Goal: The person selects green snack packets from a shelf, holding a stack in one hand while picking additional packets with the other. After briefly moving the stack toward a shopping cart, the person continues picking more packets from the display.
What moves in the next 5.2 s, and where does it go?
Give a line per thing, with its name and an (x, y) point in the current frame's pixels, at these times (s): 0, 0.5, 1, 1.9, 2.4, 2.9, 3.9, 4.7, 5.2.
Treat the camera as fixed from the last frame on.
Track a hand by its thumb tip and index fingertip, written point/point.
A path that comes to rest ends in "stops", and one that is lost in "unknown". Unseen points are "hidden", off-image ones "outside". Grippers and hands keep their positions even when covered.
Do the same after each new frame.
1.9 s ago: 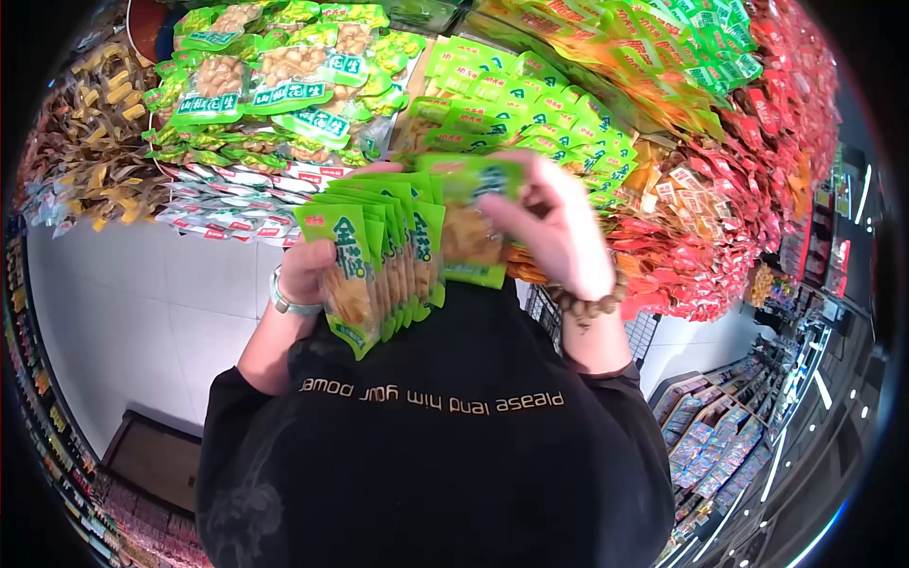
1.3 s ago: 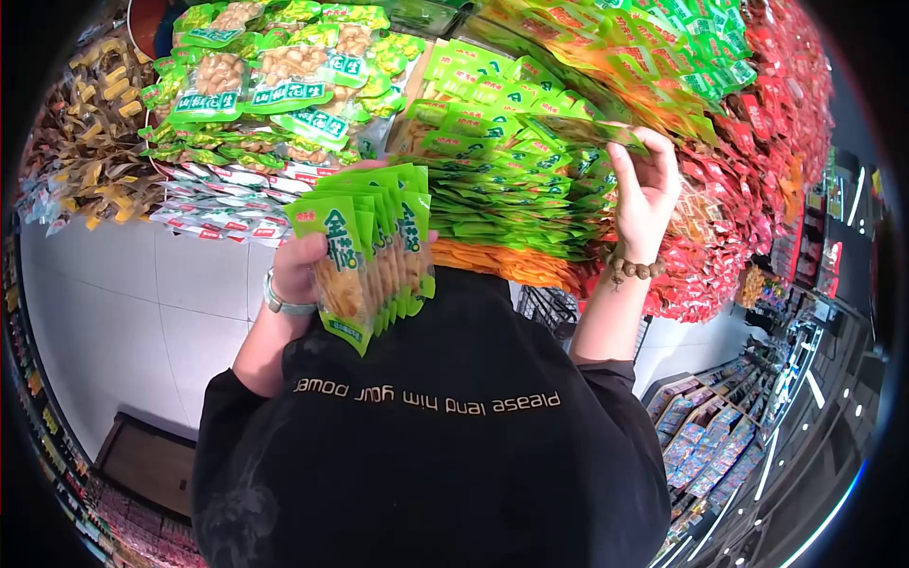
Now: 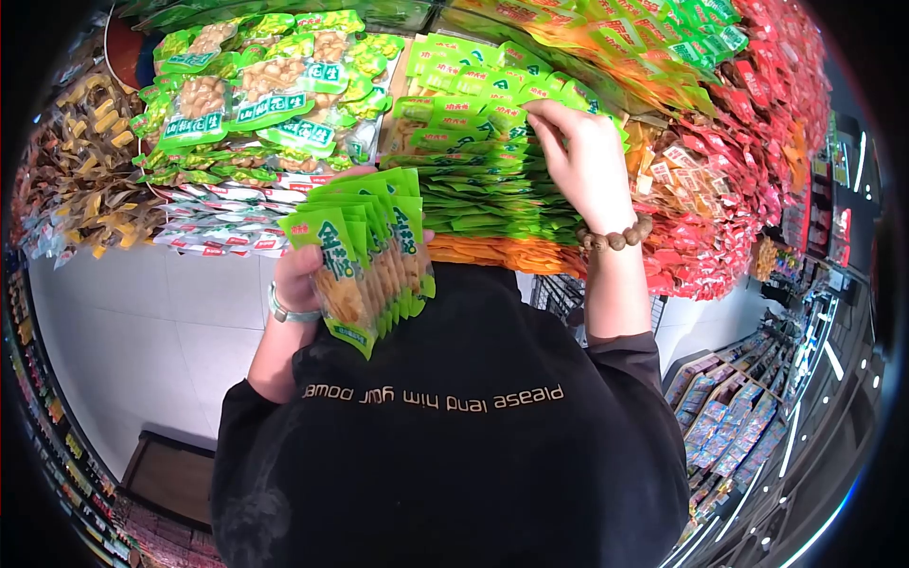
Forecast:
stack of green snack packets: (364, 257) (365, 257) (366, 256) (367, 255) (370, 264) (375, 249) (372, 246) (391, 250) (397, 254)
green snack packet: hidden hidden hidden hidden (431, 244) (583, 174) (581, 145) hidden hidden
green snack packet: hidden hidden hidden hidden hidden hidden hidden (460, 252) (488, 251)
right hand: (535, 120)/(530, 109) (524, 135)/(512, 122) (502, 133)/(500, 130) (489, 140)/(471, 123) (440, 216)/(429, 202) (641, 166)/(642, 132) (600, 149)/(597, 141) (510, 218)/(504, 184) (510, 248)/(515, 226)

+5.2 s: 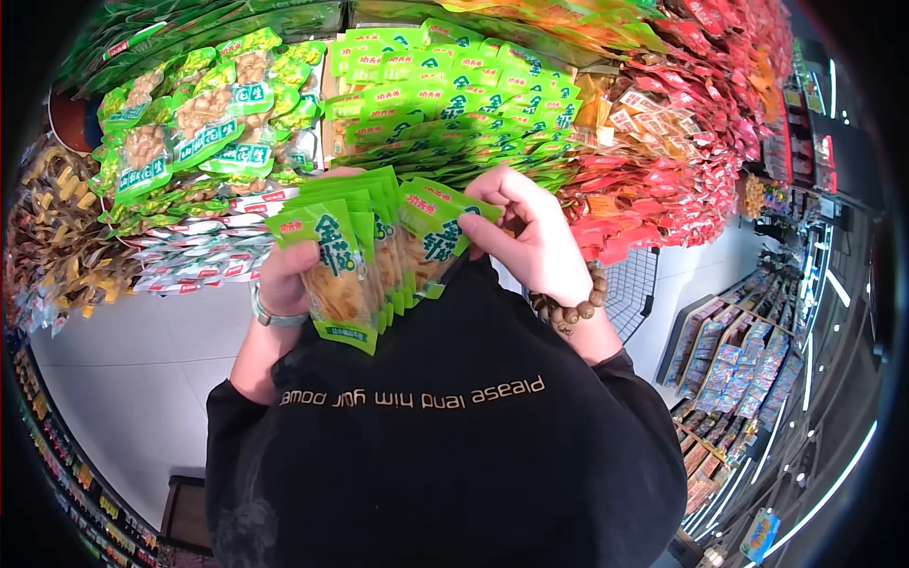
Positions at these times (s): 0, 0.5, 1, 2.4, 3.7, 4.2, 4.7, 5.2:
stack of green snack packets: (348, 256) (335, 254) (330, 251) (336, 239) (328, 263) (330, 256) (324, 260) (317, 257)
green snack packet: (440, 234) (415, 231) (413, 224) (580, 177) (587, 168) (579, 188) (542, 174) hidden
green snack packet: hidden hidden hidden hidden (383, 243) (384, 236) (378, 237) (368, 229)
left hand: (310, 247)/(357, 171) (292, 246)/(334, 169) (286, 248)/(330, 168) (282, 221)/(354, 159) (278, 254)/(316, 181) (284, 249)/(323, 175) (277, 253)/(314, 176) (263, 250)/(303, 175)
right hand: (465, 226)/(467, 203) (530, 151)/(518, 140) (564, 150)/(559, 136) (621, 175)/(634, 156) (617, 182)/(623, 166) (606, 208)/(604, 191) (554, 184)/(545, 172) (531, 195)/(533, 174)

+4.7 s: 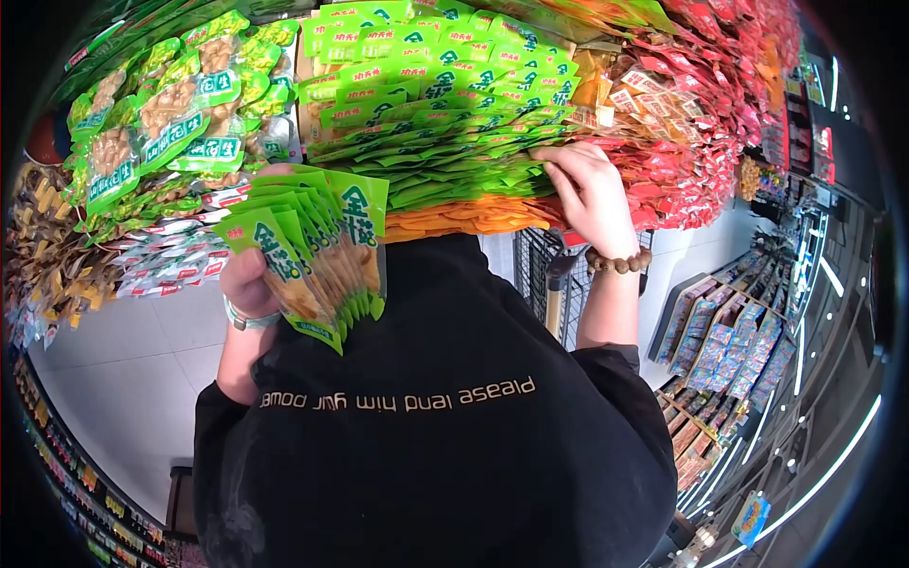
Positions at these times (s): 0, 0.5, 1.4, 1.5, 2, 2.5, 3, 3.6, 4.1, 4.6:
stack of green snack packets: (303, 257) (295, 255) (301, 250) (300, 249) (300, 246) (300, 246) (299, 246) (305, 259) (288, 268) (258, 246)
green snack packet: (359, 230) (348, 222) (585, 124) (567, 122) (520, 120) hidden hidden hidden hidden hidden
green snack packet: hidden hidden hidden hidden hidden hidden hidden (365, 233) (429, 205) (500, 134)
left hand: (250, 256)/(290, 166) (235, 253)/(278, 165) (246, 247)/(290, 163) (247, 249)/(292, 159) (252, 244)/(293, 157) (249, 242)/(292, 155) (249, 243)/(294, 157) (252, 254)/(295, 165) (242, 274)/(290, 188) (202, 245)/(228, 172)
right hand: (550, 167)/(541, 154) (525, 179)/(528, 156) (616, 140)/(624, 122) (603, 134)/(601, 119) (545, 124)/(536, 112) (539, 132)/(530, 117) (496, 140)/(492, 131) (484, 155)/(482, 128) (486, 188)/(484, 168) (561, 141)/(556, 122)

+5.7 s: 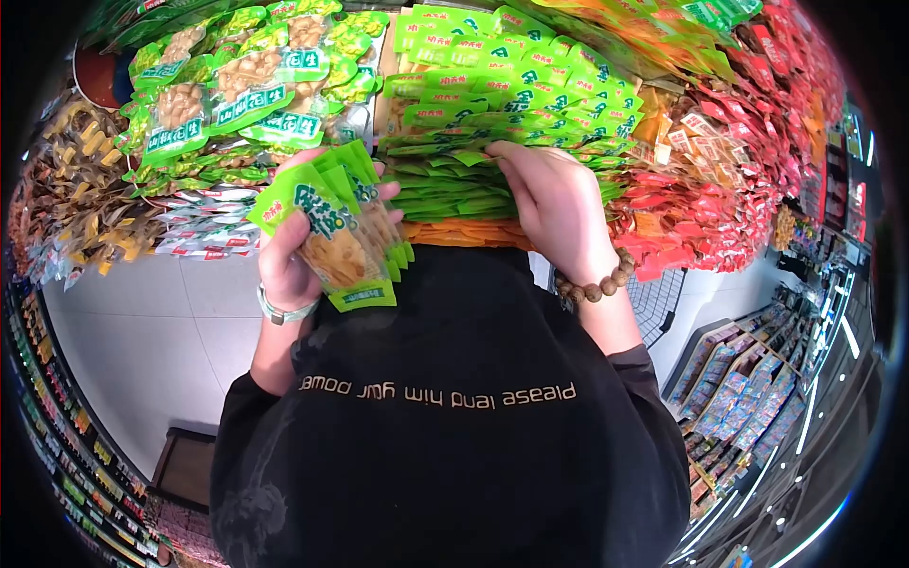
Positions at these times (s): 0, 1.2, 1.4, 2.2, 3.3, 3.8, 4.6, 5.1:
stack of green snack packets: (341, 227) (384, 237) (397, 241) (374, 239) (373, 238) (378, 239) (373, 236) (392, 217)
green snack packet: hidden (440, 220) (460, 218) (618, 107) (561, 116) hidden hidden hidden
green snack packet: hidden (371, 244) (388, 246) (363, 240) (363, 239) (368, 239) (364, 235) (381, 216)
left hand: (291, 216)/(322, 142) (351, 216)/(375, 146) (388, 220)/(413, 150) (370, 248)/(382, 154) (369, 240)/(385, 156) (368, 243)/(389, 154) (368, 234)/(385, 151) (384, 212)/(399, 128)
right hand: (508, 167)/(498, 150) (460, 237)/(452, 191) (463, 210)/(455, 179) (660, 117)/(655, 104) (572, 131)/(573, 118) (559, 128)/(552, 110) (513, 152)/(491, 116) (502, 153)/(490, 125)

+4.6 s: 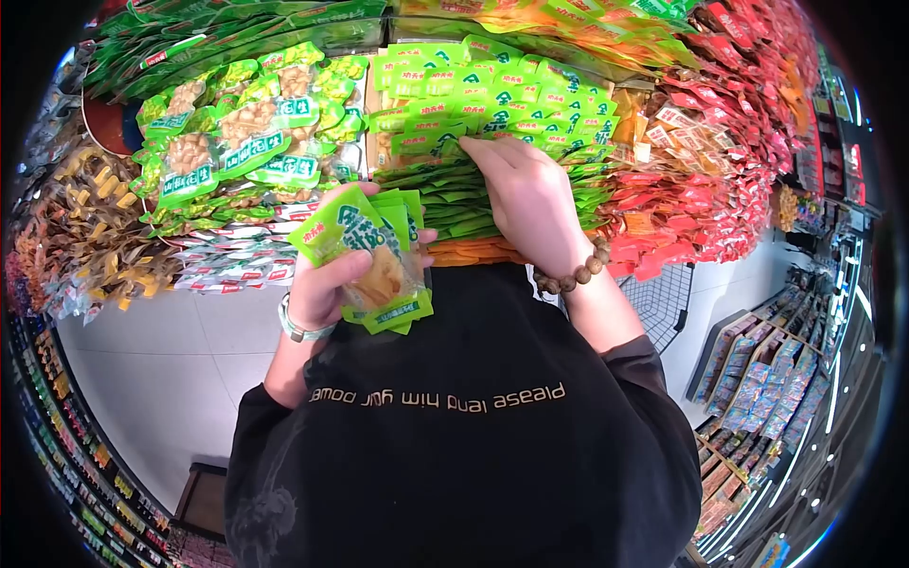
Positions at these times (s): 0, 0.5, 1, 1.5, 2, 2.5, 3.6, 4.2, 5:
stack of green snack packets: (371, 260) (386, 242) (491, 235) (525, 264) (603, 258) (626, 253) (574, 253) (591, 257) (589, 253)
green snack packet: (362, 260) (376, 242) (472, 247) (478, 198) (625, 101) (592, 123) hidden hidden hidden
green snack packet: hidden hidden hidden hidden hidden hidden (532, 212) (580, 147) hidden
left hand: (365, 258)/(375, 184) (377, 238)/(384, 162) (486, 245)/(493, 170) (470, 173)/(449, 111) (624, 107)/(625, 75) (578, 126)/(586, 124) (504, 206)/(511, 184) (562, 143)/(573, 132) (544, 170)/(545, 160)
right hand: (492, 171)/(467, 141) (482, 174)/(466, 150) (525, 259)/(471, 185) (551, 267)/(492, 212) (616, 270)/(580, 221) (634, 278)/(602, 229) (578, 256)/(552, 228) (600, 261)/(562, 227) (604, 255)/(563, 228)

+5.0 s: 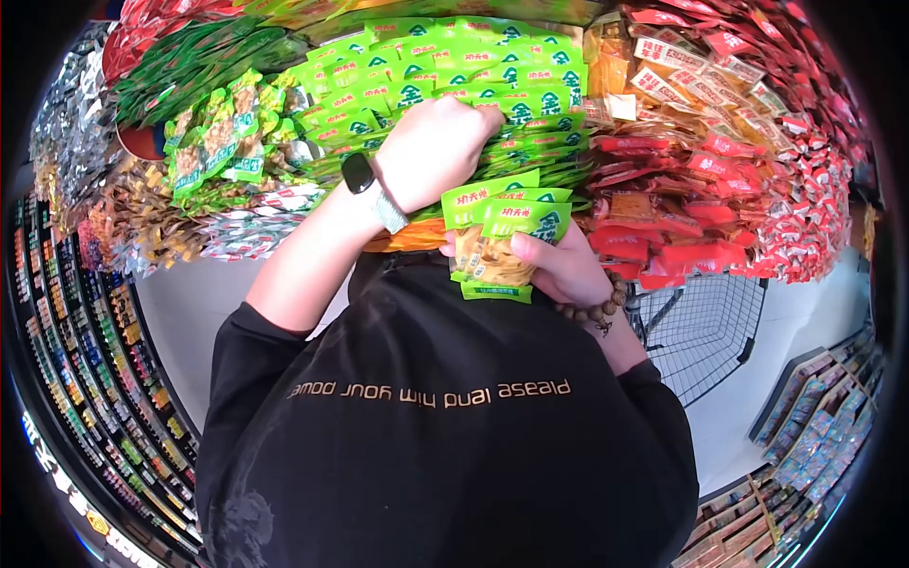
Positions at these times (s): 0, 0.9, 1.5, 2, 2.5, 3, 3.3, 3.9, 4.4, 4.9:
green snack packet: hidden (341, 135) (365, 148) (374, 159) (376, 164) (373, 165) (367, 168) hidden hidden hidden
left hand: (478, 141)/(484, 130) (315, 159)/(301, 125) (349, 160)/(347, 142) (355, 175)/(350, 164) (353, 185)/(351, 172) (341, 183)/(344, 171) (335, 184)/(338, 173) (380, 167)/(406, 140) (400, 183)/(415, 157) (423, 204)/(422, 147)
right hand: (516, 239)/(472, 205) (517, 243)/(472, 221) (519, 243)/(476, 218) (517, 241)/(474, 225) (514, 237)/(475, 224) (516, 232)/(478, 217) (517, 231)/(477, 212) (512, 231)/(474, 216) (512, 244)/(493, 215) (505, 247)/(478, 217)

